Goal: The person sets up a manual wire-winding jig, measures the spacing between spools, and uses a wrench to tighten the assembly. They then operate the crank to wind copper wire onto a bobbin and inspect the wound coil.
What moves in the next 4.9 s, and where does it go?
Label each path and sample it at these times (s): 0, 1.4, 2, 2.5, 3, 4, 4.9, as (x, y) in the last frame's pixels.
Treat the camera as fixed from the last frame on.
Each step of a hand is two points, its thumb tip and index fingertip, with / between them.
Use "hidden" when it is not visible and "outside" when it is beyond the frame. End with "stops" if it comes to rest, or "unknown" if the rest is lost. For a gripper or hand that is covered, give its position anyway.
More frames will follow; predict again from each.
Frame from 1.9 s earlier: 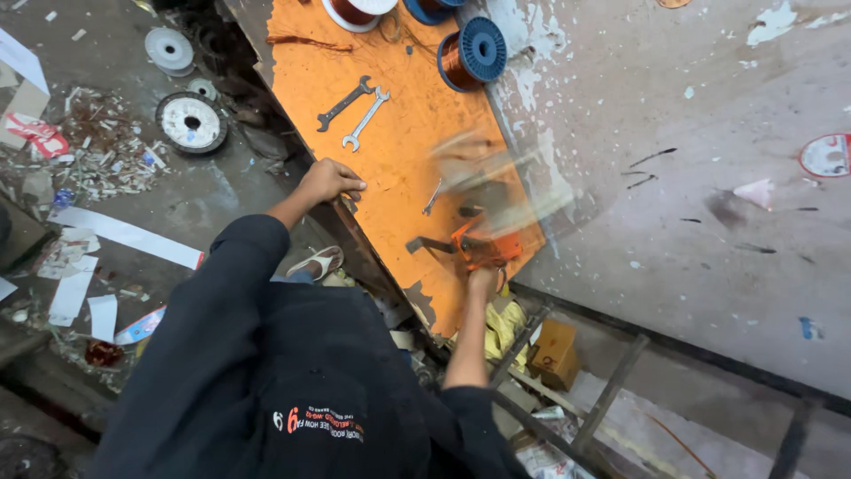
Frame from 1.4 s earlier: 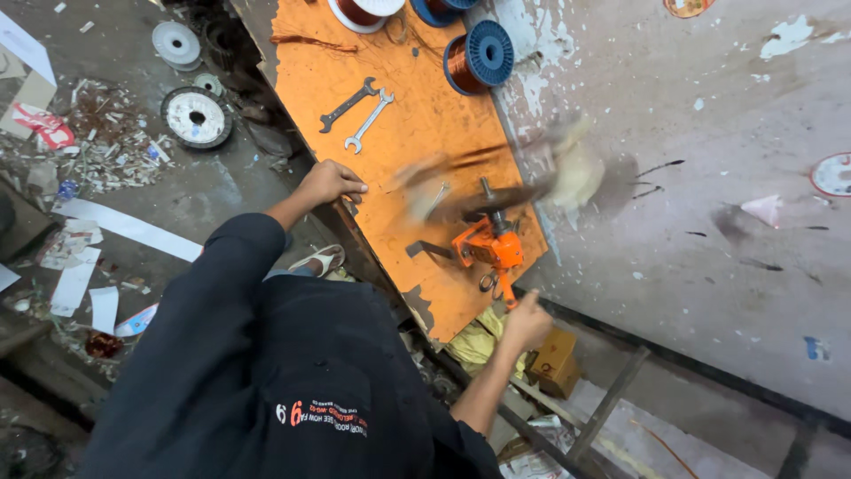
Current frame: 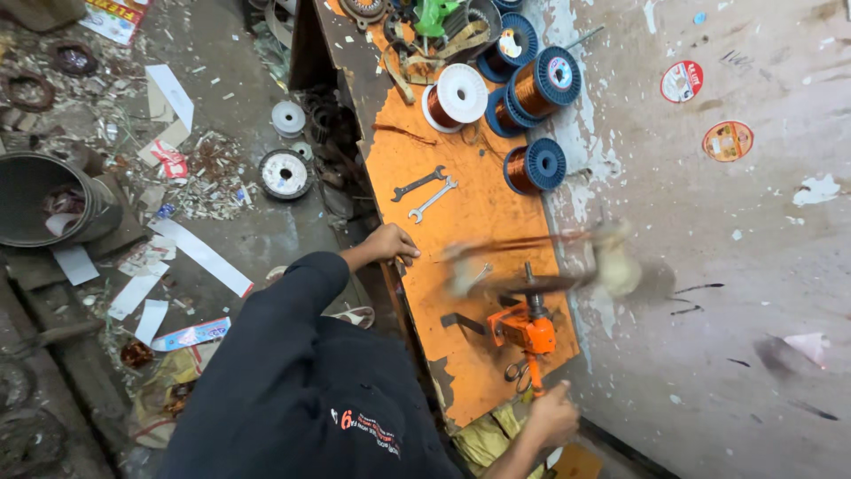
wooden winding arm with two cream bobbins and copper coil: (535, 273) (536, 276) (524, 297) (537, 290) (533, 279) (517, 282) (512, 303)
orange crank handle: (536, 377) (533, 379) (554, 371) (507, 377) (546, 378) (506, 364) (550, 374)
right hand: (566, 377)/(559, 401) (560, 385)/(547, 405) (577, 353)/(573, 362) (514, 374)/(511, 377) (590, 382)/(574, 400) (512, 361)/(493, 374) (576, 362)/(562, 367)

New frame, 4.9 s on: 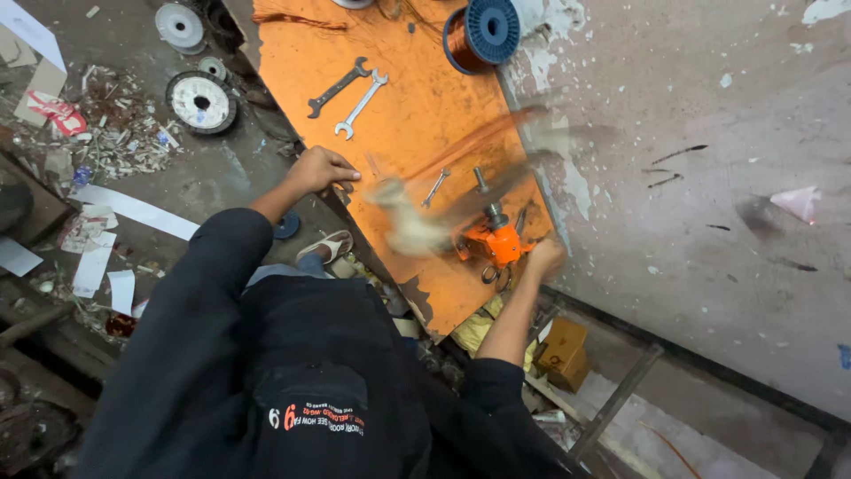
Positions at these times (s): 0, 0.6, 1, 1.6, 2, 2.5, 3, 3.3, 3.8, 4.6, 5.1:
wooden winding arm with two cream bobbins and copper coil: (479, 184) (490, 171) (472, 185) (480, 177) (470, 183) (499, 174) (497, 176) (469, 181) (485, 174) (474, 182) (507, 173)
orange crank handle: (528, 247) (481, 267) (510, 274) (522, 247) (477, 258) (507, 275) (532, 250) (513, 257) (481, 267) (530, 262) (536, 243)
right hand: (552, 231)/(539, 238) (486, 264)/(470, 274) (543, 274)/(529, 290) (539, 222)/(530, 234) (478, 244)/(473, 250) (532, 276)/(518, 293) (566, 232)/(555, 243) (518, 218)/(513, 220) (488, 261)/(489, 261) (557, 263)/(553, 268) (551, 233)/(544, 240)

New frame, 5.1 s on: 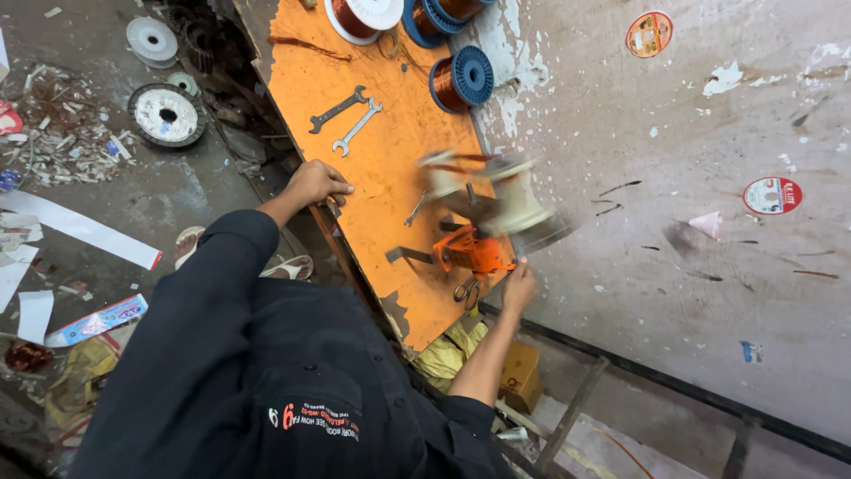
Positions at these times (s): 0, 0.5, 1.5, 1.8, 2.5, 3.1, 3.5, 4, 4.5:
wooden winding arm with two cream bobbins and copper coil: (485, 202) (477, 201) (484, 205) (479, 209) (458, 226) (460, 213) (523, 196) (501, 204) (494, 212)
left hand: (351, 188)/(346, 190) (351, 189)/(345, 191) (355, 193)/(350, 195) (357, 195)/(353, 198) (372, 194)/(367, 197) (364, 191)/(359, 193) (357, 191)/(352, 193) stops
right hand: (524, 256)/(516, 265) (500, 251)/(500, 252) (481, 256)/(483, 246) (484, 253)/(479, 246) (470, 283)/(479, 272) (461, 272)/(463, 272) (569, 248)/(538, 232) (474, 257)/(466, 252) (463, 196)/(465, 179)

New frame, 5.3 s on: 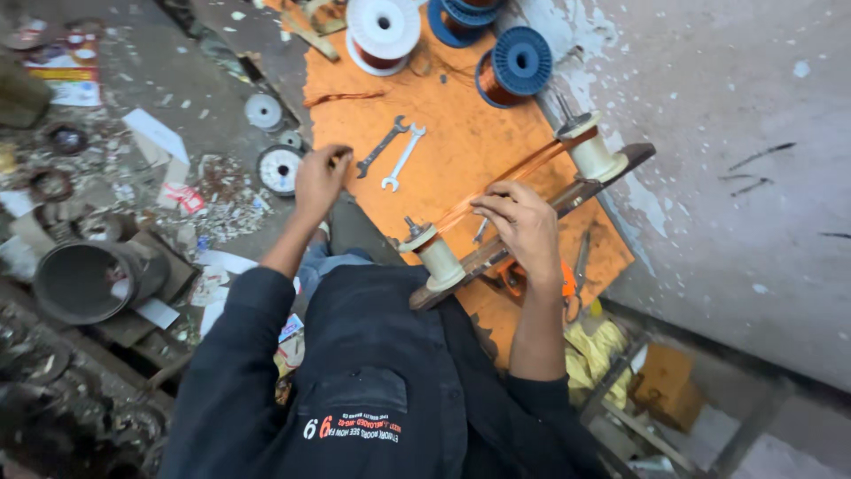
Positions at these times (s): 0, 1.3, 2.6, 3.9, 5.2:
wooden winding arm with two cream bobbins and copper coil: (525, 216) (527, 215) (565, 245) (562, 237) (543, 241)
left hand: (352, 159)/(349, 153) (435, 19)/(436, 21) (560, 240)/(555, 231) (456, 163)/(462, 155) (399, 222)/(395, 207)
right hand: (478, 213)/(481, 201) (473, 205)/(478, 183) (625, 201)/(632, 168) (632, 198)/(641, 188) (620, 170)/(618, 162)

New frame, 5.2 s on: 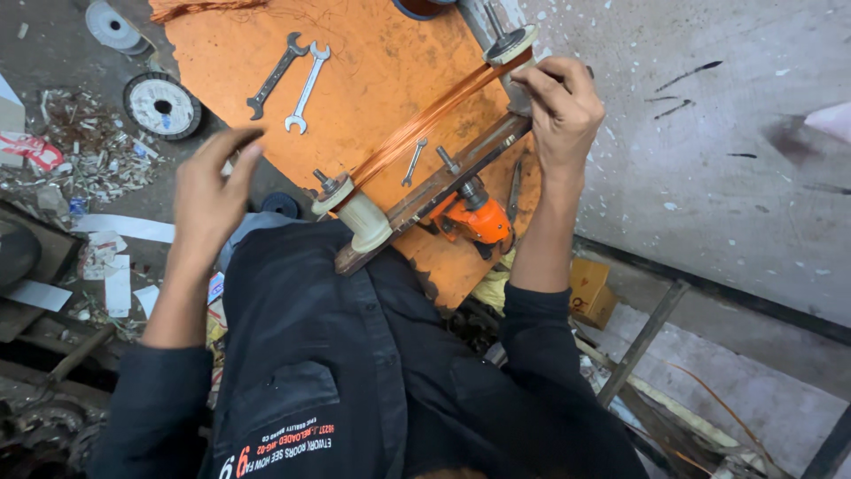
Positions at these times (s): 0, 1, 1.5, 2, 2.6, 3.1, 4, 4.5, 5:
left hand: (269, 159)/(262, 139) (426, 133)/(428, 134) (425, 129)/(429, 133) (419, 129)/(429, 132) (428, 123)/(427, 136) (412, 127)/(424, 139) (420, 136)/(420, 149) (424, 140)/(419, 137) (422, 132)/(426, 146)
right hand: (525, 78)/(523, 68) (519, 90)/(514, 76) (450, 139)/(445, 125) (444, 147)/(440, 136) (434, 159)/(424, 138) (439, 142)/(430, 119) (442, 134)/(420, 115) (441, 134)/(427, 119) (447, 136)/(427, 121)

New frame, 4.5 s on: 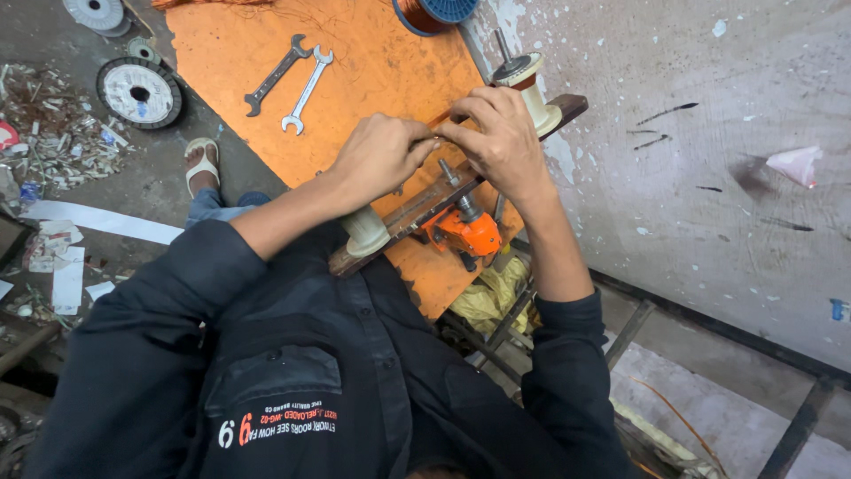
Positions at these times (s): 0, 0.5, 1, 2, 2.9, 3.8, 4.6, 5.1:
wooden winding arm with two cream bobbins and copper coil: (449, 176) (453, 177) (456, 177) (458, 176) (494, 171) stops
left hand: (436, 145)/(430, 142) (434, 137)/(435, 151) (434, 140)/(434, 150) (436, 143)/(433, 151) (326, 132)/(328, 129) (410, 199)/(413, 183) (468, 199)/(462, 182) (463, 160)/(451, 156)
right hand: (453, 141)/(442, 124) (459, 142)/(442, 126) (447, 141)/(448, 126) (454, 142)/(450, 129) (373, 188)/(378, 180) (418, 249)/(422, 242) (502, 216)/(506, 208) (486, 164)/(477, 138)

